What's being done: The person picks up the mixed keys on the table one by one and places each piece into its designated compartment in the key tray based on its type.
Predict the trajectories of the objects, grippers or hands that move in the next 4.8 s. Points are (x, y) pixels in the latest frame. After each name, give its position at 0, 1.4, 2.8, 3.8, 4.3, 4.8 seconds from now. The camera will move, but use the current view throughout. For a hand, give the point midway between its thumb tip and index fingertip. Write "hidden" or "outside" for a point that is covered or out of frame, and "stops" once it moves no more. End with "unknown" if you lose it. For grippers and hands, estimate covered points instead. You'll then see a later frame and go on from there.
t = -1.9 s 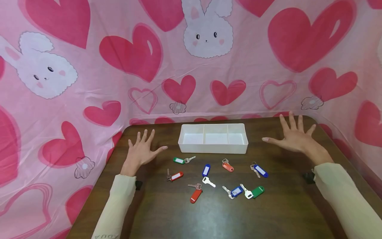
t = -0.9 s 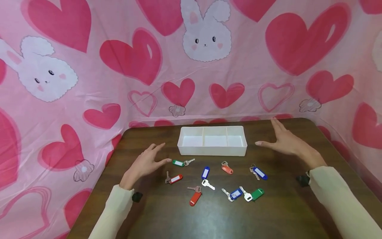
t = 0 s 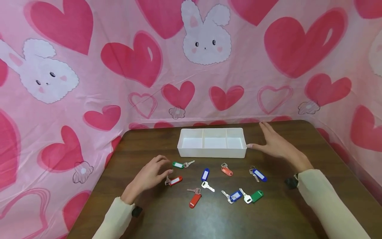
left hand: (171, 169) (170, 182) (171, 186) (167, 188) stops
right hand: (256, 133) (242, 138) (238, 136) unknown

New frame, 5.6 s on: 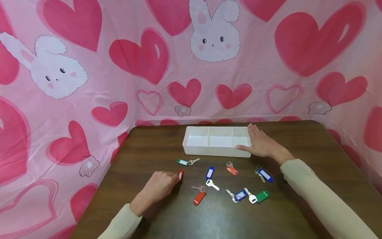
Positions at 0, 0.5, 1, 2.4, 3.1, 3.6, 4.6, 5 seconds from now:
key with red tag: (180, 175) (181, 175) (179, 177) (184, 165) (186, 158) (186, 155) (190, 145) (190, 143)
left hand: (176, 184) (178, 183) (179, 179) (182, 162) (182, 156) (183, 152) (186, 142) (187, 140)

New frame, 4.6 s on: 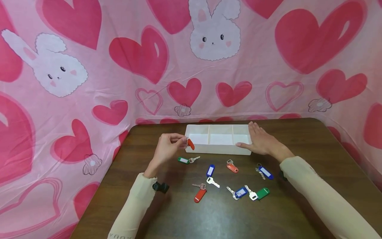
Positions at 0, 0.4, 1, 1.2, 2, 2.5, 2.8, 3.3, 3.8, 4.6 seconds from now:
key with red tag: (190, 143) (191, 141) (194, 137) (194, 136) (196, 132) (198, 129) (200, 128) (201, 126) (200, 126) (202, 124)
left hand: (187, 140) (187, 138) (190, 133) (190, 133) (192, 128) (195, 124) (196, 123) (197, 121) stops

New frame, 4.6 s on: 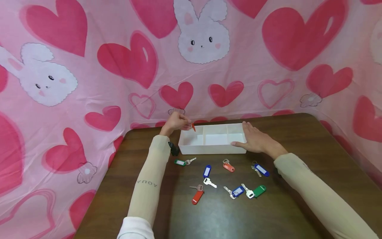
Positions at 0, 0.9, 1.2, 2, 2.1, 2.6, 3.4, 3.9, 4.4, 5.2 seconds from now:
key with red tag: (193, 127) (195, 129) (197, 139) stops
left hand: (191, 122) (192, 123) (193, 123) (194, 123) (194, 123) (194, 126) (195, 133) (195, 139) (194, 144) (190, 152)

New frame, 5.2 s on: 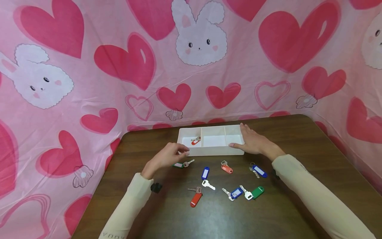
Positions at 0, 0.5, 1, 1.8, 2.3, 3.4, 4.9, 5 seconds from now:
left hand: (188, 154) (186, 161) (186, 167) (186, 169) (185, 171) (185, 172) (182, 163) (182, 163)

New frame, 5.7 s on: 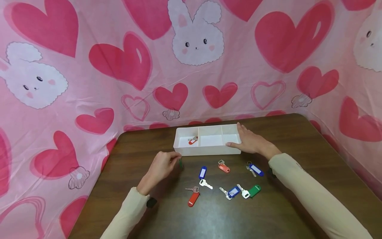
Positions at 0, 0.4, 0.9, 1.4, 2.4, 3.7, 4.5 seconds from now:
key with green tag: (180, 161) (181, 161) (183, 159) (184, 157) (187, 151) (194, 140) (197, 135)
left hand: (180, 159) (181, 157) (182, 154) (183, 152) (186, 145) (192, 133) (195, 128)

